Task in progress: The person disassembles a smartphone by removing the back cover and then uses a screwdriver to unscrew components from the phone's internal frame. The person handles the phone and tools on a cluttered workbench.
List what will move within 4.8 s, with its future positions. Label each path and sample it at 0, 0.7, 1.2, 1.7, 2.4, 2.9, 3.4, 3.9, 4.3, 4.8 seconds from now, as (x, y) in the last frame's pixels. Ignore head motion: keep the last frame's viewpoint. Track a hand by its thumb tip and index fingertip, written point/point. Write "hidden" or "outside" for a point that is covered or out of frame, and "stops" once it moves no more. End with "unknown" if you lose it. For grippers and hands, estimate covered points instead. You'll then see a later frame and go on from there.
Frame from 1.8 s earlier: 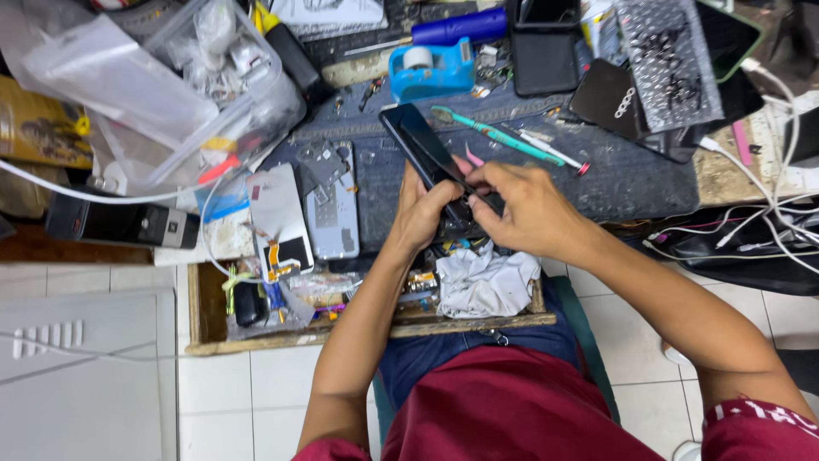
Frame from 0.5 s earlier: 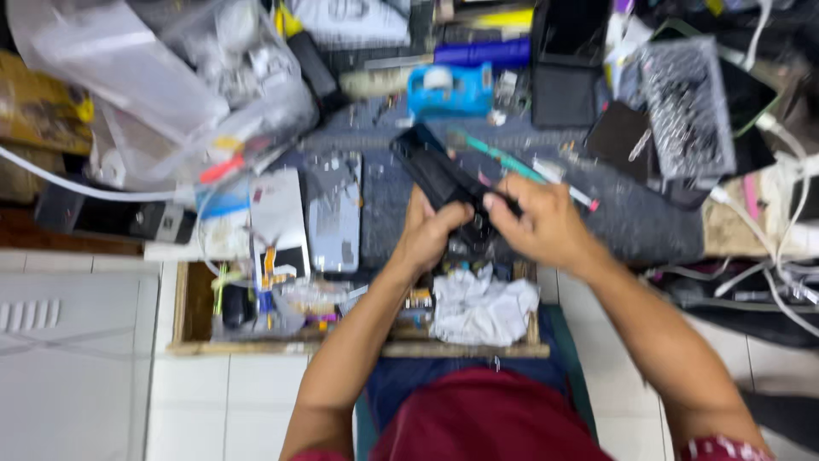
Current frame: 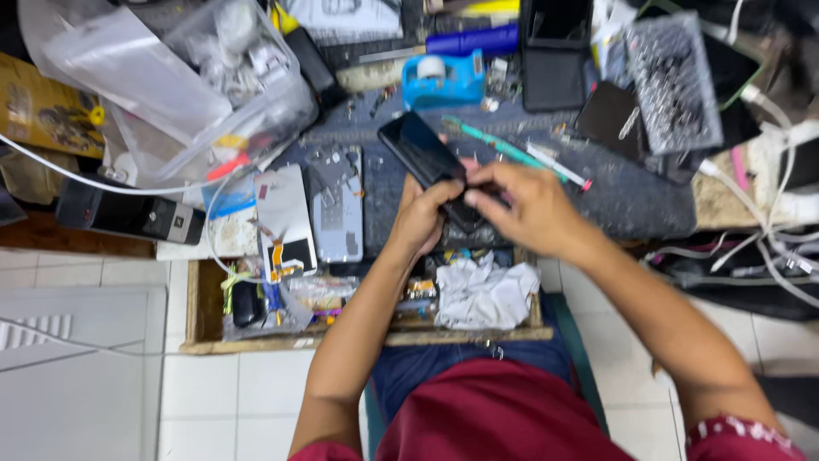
black smartphone body: (431, 172) (440, 179) (439, 176) (445, 183) (443, 173) (443, 185) (438, 184) (440, 184) (434, 181) (429, 205)
black phone back cover: (424, 154) (433, 164) (432, 161) (436, 166) (438, 157) (438, 167) (432, 167) (436, 163) (434, 162) (448, 184)
left hand: (455, 188)/(445, 139) (465, 191)/(452, 144) (459, 196)/(455, 150) (459, 200)/(461, 154) (458, 197)/(462, 152) (461, 201)/(466, 154) (455, 195)/(455, 160) (454, 188)/(459, 167) (452, 179)/(466, 176) (440, 189)/(462, 201)
right hand: (471, 201)/(476, 181) (499, 223)/(496, 210) (503, 214)/(502, 202) (501, 215)/(490, 197) (505, 205)/(484, 185) (507, 219)/(497, 206) (480, 213)/(477, 191) (478, 209)/(486, 195) (483, 205)/(485, 187) (491, 221)/(479, 198)

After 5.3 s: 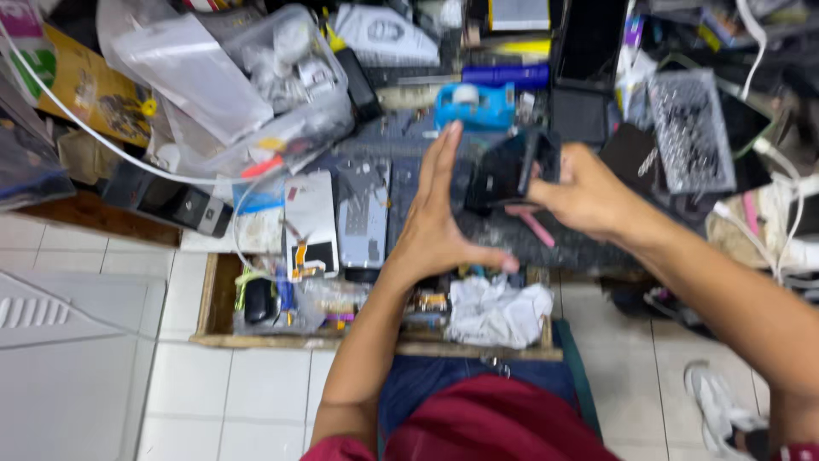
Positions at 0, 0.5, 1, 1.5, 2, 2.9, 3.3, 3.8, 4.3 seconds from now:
black smartphone body: (496, 177) (452, 182) (452, 181) (458, 191) (464, 186) (471, 189) (472, 188) (463, 183) (463, 174)
black phone back cover: (537, 161) (500, 174) (498, 178) (501, 182) (539, 166) (507, 173) (523, 170) (532, 164) (510, 171)
left hand: (507, 265)/(448, 133) (476, 220)/(469, 148) (481, 212)/(468, 148) (493, 220)/(470, 154) (492, 213)/(471, 138) (504, 225)/(480, 141) (503, 222)/(483, 138) (497, 222)/(477, 133) (497, 217)/(474, 129)
right hand: (514, 187)/(512, 190) (498, 209)/(517, 210) (475, 238)/(495, 197) (490, 229)/(512, 239) (522, 209)/(515, 211) (514, 225)/(517, 211) (507, 222)/(520, 222) (512, 217)/(519, 208) (506, 226)/(513, 205)

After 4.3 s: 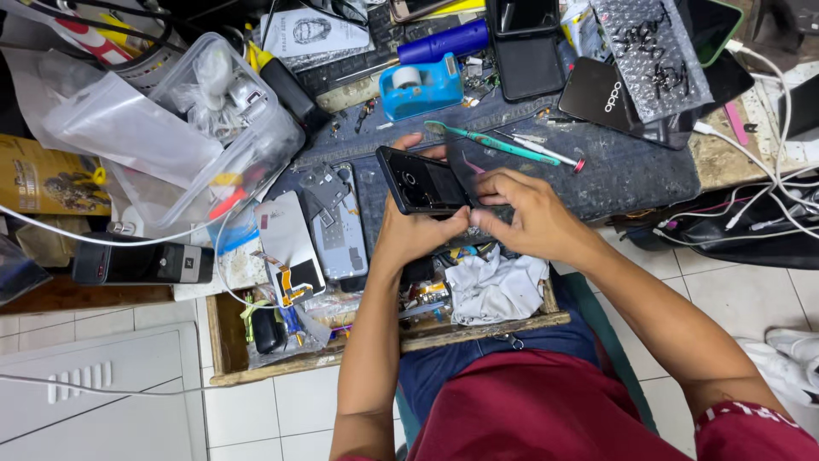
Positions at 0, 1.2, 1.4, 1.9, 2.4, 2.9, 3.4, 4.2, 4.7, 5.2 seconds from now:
black smartphone body: (421, 182) (419, 186) (419, 185) (418, 187) (417, 189) (415, 191) (414, 189) (419, 188) (417, 202) (405, 213)
black phone back cover: (466, 165) (467, 150) (476, 147) (476, 146) (480, 145) (483, 139) (458, 155) (482, 159) (512, 138) (524, 144)
left hand: (466, 213)/(418, 136) (464, 220)/(414, 144) (461, 222)/(414, 143) (460, 224)/(413, 145) (460, 228)/(412, 146) (457, 229)/(411, 144) (466, 223)/(410, 143) (464, 239)/(423, 156) (449, 249)/(422, 149) (436, 264)/(415, 150)
right hand: (477, 219)/(479, 196) (487, 211)/(502, 209) (489, 213)/(505, 210) (491, 212)/(508, 213) (495, 213)/(512, 210) (499, 208)/(511, 206) (476, 216)/(483, 197) (495, 213)/(512, 209) (501, 210)/(480, 171) (523, 217)/(500, 190)

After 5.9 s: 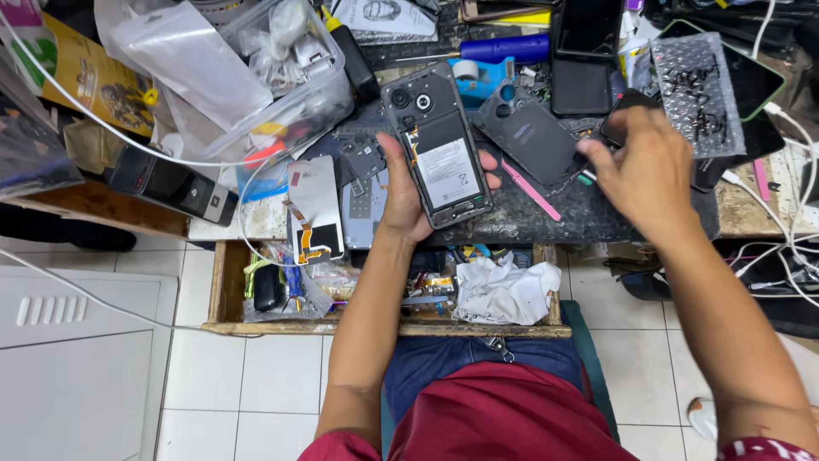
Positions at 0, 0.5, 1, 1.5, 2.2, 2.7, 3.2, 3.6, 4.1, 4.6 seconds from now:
black smartphone body: (436, 145) (460, 157) (470, 154) (454, 146) (408, 156) (430, 173) (451, 171) stops
black phone back cover: (531, 140) (531, 140) (531, 140) (531, 140) (531, 152) (621, 147) (553, 183) (598, 237) (392, 179) (373, 181)
crumpled white cloth: (505, 291) (505, 291) (505, 291) (505, 291) (505, 291) (505, 291) (505, 291) (505, 291) (505, 291) (550, 260)
left hand: (377, 141)/(476, 142) (395, 141)/(493, 145) (401, 135)/(495, 151) (390, 127)/(477, 126) (413, 136)/(413, 130) (435, 160)/(388, 111) (535, 242)/(531, 218) (586, 279)/(579, 274) (409, 217)/(403, 212) (393, 217)/(386, 213)
right hand: (588, 143)/(618, 126) (527, 177)/(524, 192) (514, 162)/(510, 151) (492, 214)/(477, 195) (565, 167)/(575, 139) (650, 183)/(647, 177) (592, 227)/(587, 203) (624, 280)/(628, 270) (528, 296)/(519, 274) (593, 249)/(594, 260)

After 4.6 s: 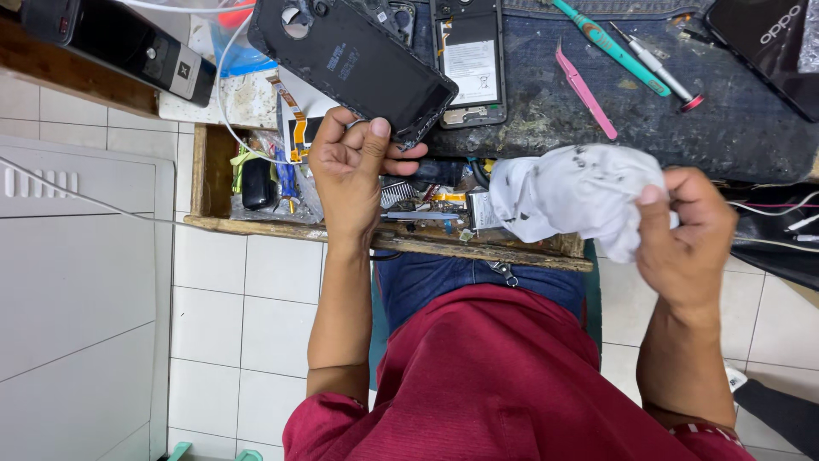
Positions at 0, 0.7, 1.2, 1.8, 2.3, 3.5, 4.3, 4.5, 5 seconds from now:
black phone back cover: (354, 64) (554, 94) (529, 112) (483, 117) (504, 129) (558, 104) (567, 102) (565, 102) (575, 88)
crumpled white cloth: (578, 196) (523, 236) stops
left hand: (382, 121)/(374, 114) (537, 167)/(534, 153) (528, 180)/(523, 154) (508, 172)/(494, 148) (521, 190)/(509, 160) (528, 188)/(514, 125) (528, 185)/(516, 129) (528, 185)/(518, 129) (541, 183)/(533, 140)
right hand: (638, 187)/(635, 200) (571, 181)/(570, 192) (566, 185)/(558, 193) (566, 191)/(594, 155) (544, 201)/(551, 194) (564, 184)/(561, 167) (549, 182)/(564, 177) (550, 174)/(565, 171) (555, 177)/(560, 145)

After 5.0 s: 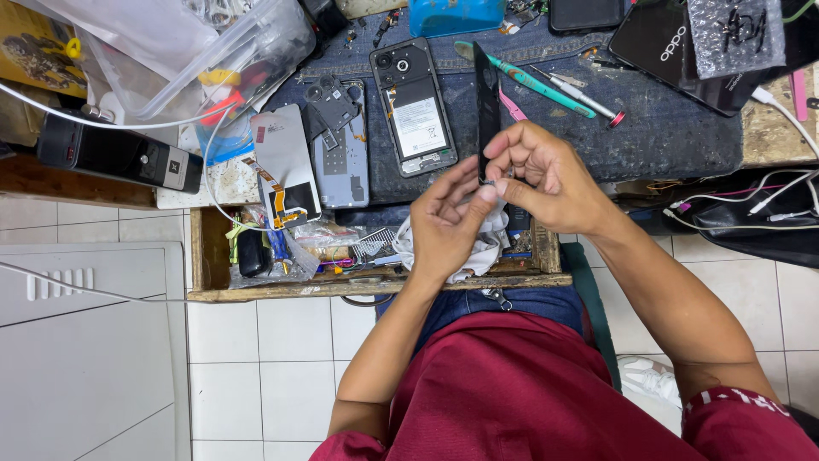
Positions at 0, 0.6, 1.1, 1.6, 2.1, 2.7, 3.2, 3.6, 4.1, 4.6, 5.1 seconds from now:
black phone back cover: (486, 111) (493, 106) (480, 125) (480, 122) (469, 124) (475, 137) (483, 147) (467, 136) (468, 134) (467, 125) (496, 116)
blue-handled electric screwdriver: hidden hidden hidden hidden hidden hidden hidden hidden hidden outside (582, 282)
left hand: (489, 196)/(475, 160) (484, 188)/(478, 163) (455, 181)/(462, 164) (458, 183)/(469, 167) (433, 173)/(452, 177) (448, 195)/(435, 157) (472, 214)/(462, 171) (466, 204)/(460, 176) (464, 212)/(454, 193) (475, 203)/(471, 181) (505, 195)/(514, 169)
right hand: (495, 189)/(493, 160) (493, 175)/(494, 166) (517, 147)/(509, 157) (474, 194)/(474, 169) (484, 195)/(488, 194) (540, 214)/(543, 205) (600, 189)/(592, 214) (649, 215)/(652, 205) unknown

